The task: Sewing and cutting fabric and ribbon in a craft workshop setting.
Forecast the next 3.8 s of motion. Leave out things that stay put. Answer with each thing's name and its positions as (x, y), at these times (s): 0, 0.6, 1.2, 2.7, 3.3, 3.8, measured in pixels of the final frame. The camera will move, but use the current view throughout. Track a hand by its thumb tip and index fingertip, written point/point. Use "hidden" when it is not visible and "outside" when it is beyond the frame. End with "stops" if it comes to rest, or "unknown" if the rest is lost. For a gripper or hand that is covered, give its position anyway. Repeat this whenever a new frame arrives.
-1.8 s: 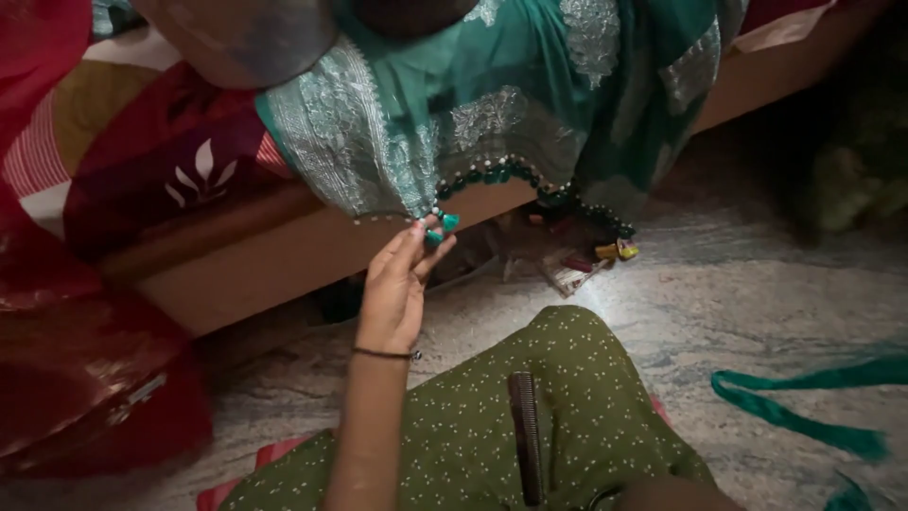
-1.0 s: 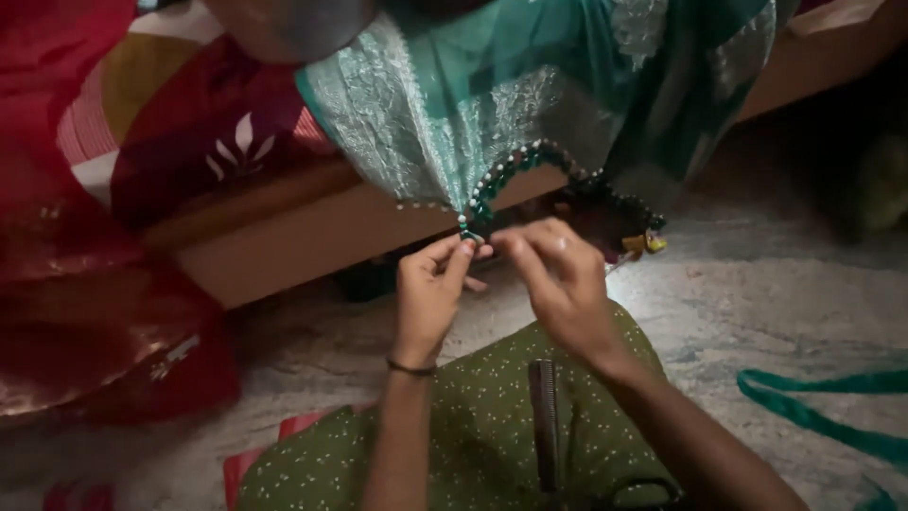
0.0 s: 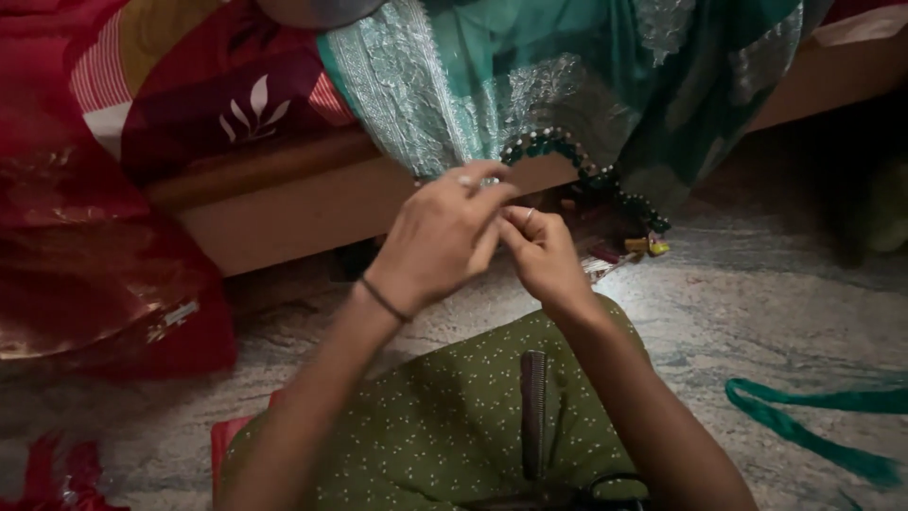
teal saree with silver border and beaded tassels: (556, 77) (557, 81) (547, 95) (574, 89) (561, 90) (558, 91)
large black-handled scissors: (567, 497) (567, 497) (567, 497) (597, 479) (594, 235) (559, 213)
left hand: (493, 211)/(498, 189) (492, 219)/(479, 213) (502, 233)/(474, 211) (487, 167)/(506, 169) (456, 153)/(472, 152) (444, 154)/(466, 155)
right hand: (497, 223)/(485, 226) (515, 222)/(514, 218) (515, 230)/(512, 230) (612, 464)/(609, 470) (597, 335)/(608, 286) (563, 313)/(586, 278)

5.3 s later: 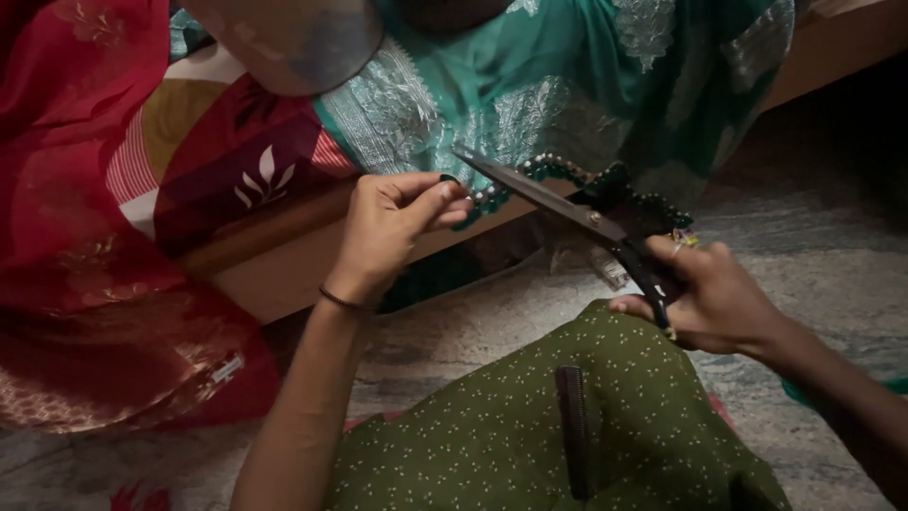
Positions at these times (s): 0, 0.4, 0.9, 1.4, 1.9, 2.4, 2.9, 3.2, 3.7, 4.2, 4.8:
large black-handled scissors: (593, 220) (593, 231) (585, 230) (596, 227) (588, 235) (584, 235) (585, 234) (592, 232) (584, 231) (590, 231) (577, 229)
left hand: (449, 185)/(464, 180) (448, 186)/(463, 185) (447, 185)/(462, 187) (442, 184)/(458, 183) (443, 184)/(459, 183) (442, 185)/(459, 185) (440, 186)/(454, 184) (440, 187)/(457, 187) (450, 199)/(462, 198) (441, 193)/(455, 195) (446, 201)/(460, 203)
right hand: (612, 308)/(632, 279) (616, 325)/(634, 287) (609, 315)/(638, 292) (617, 315)/(634, 284) (612, 321)/(638, 300) (612, 317)/(639, 300) (610, 314)/(632, 296) (617, 320)/(634, 291) stops

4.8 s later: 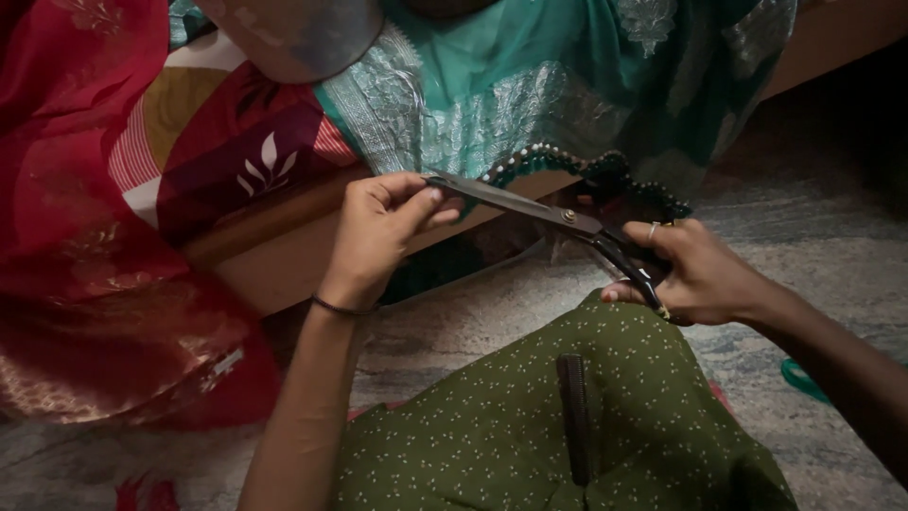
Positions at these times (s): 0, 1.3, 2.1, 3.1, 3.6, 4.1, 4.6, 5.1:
large black-handled scissors: (569, 217) (589, 213) (571, 228) (569, 224) (572, 226) (567, 220) (625, 359) (622, 504)
left hand: (437, 191)/(451, 192) (431, 189)/(443, 189) (424, 179)/(440, 180) (429, 183)/(443, 183) (429, 184)/(444, 185) (431, 186)/(444, 188) (457, 268)/(454, 255) (452, 206)/(457, 202)
right hand: (602, 302)/(630, 275) (621, 294)/(633, 269) (605, 313)/(628, 289) (603, 304)/(627, 288) (606, 311)/(624, 282) (601, 301)/(626, 281) (627, 397)/(649, 385) (664, 509)/(639, 480)

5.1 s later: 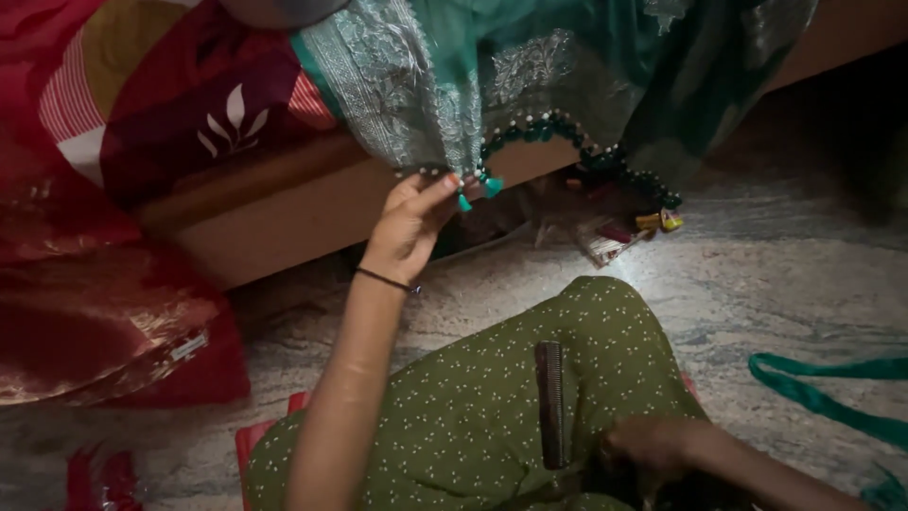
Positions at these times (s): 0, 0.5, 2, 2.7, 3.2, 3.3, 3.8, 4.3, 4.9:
teal saree with silver border and beaded tassels: (550, 65) (549, 66) (582, 24) (554, 40) (568, 40) (569, 41) (549, 40) stops
large black-handled scissors: (603, 480) (566, 491) hidden hidden hidden (632, 423) (616, 167) (580, 158) (581, 168)
left hand: (448, 177)/(453, 174) (471, 199)/(458, 188) (513, 184)/(539, 168) (503, 166)/(514, 155) (477, 146)/(492, 136) (465, 143)/(480, 132) (434, 140)/(450, 134) (432, 140)/(445, 135) (438, 146)/(446, 142)
right hand: (642, 484)/(619, 456) (526, 245)/(518, 238) (539, 197)/(531, 205) unknown

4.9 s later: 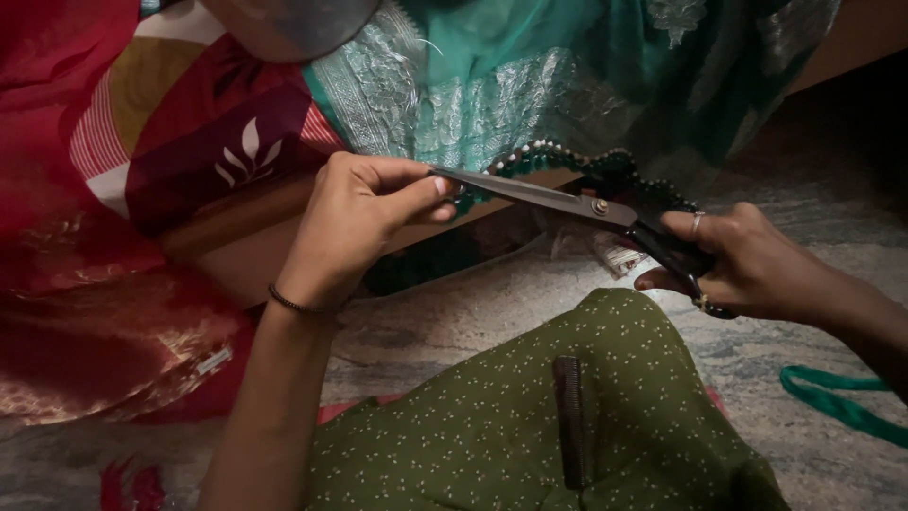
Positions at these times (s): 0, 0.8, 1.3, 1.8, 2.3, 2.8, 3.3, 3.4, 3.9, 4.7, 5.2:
teal saree with silver border and beaded tassels: (565, 71) (562, 73) (564, 74) (563, 74) (567, 79) (566, 80) (566, 85) (567, 86) (557, 63) (533, 72) (543, 36)
large black-handled scissors: (599, 207) (598, 215) (595, 211) (594, 215) (591, 215) (598, 220) (587, 218) (588, 219) (647, 285) (568, 497) (568, 497)
left hand: (444, 183)/(453, 177) (433, 193)/(448, 188) (434, 193)/(446, 187) (431, 196)/(445, 189) (436, 202)/(447, 195) (429, 203)/(441, 197) (432, 208)/(442, 202) (433, 207)/(443, 202) (454, 266)/(449, 224) (444, 199)/(449, 196) (479, 200)/(479, 195)
right hand: (650, 294)/(655, 264) (641, 304)/(644, 263) (644, 287)/(634, 251) (635, 301)/(633, 252) (636, 288)/(644, 262) (640, 308)/(644, 266) (639, 289)/(638, 258) (636, 291)/(644, 262) (641, 334)/(645, 312) (572, 208)/(572, 198) (757, 57)/(738, 43)

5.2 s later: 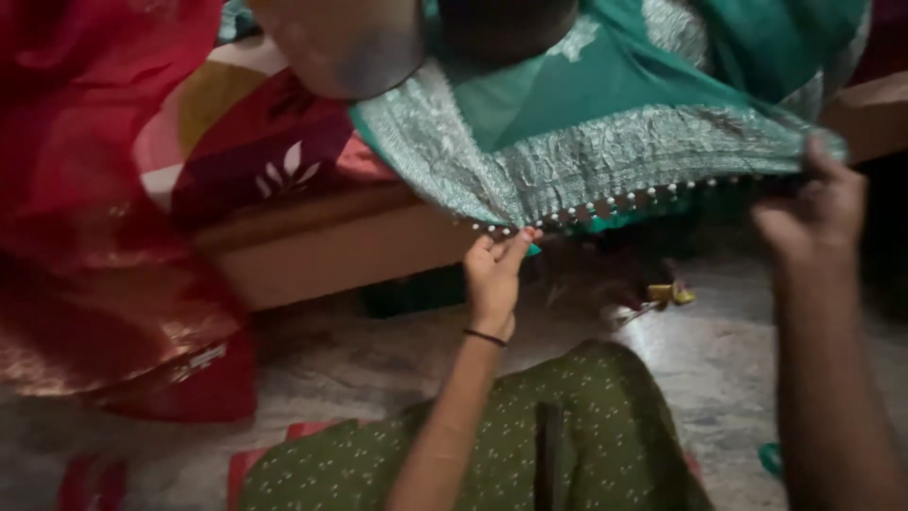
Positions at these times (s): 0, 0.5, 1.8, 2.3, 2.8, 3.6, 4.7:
teal saree with silver border and beaded tassels: (603, 97) (613, 81) (622, 104) (605, 108) (605, 118) (599, 108) (622, 103)
left hand: (527, 234)/(526, 230) (524, 201)/(517, 202) (543, 206)/(545, 197) (511, 245)/(485, 216) (511, 252)/(483, 217) (495, 286)/(520, 247) (530, 245)/(562, 237)
right hand: (800, 140)/(782, 125) (863, 73)/(843, 77) (809, 125)/(798, 130) (663, 237)/(658, 233) (518, 235)/(506, 249) (527, 258)/(510, 270) (563, 255)/(555, 258)

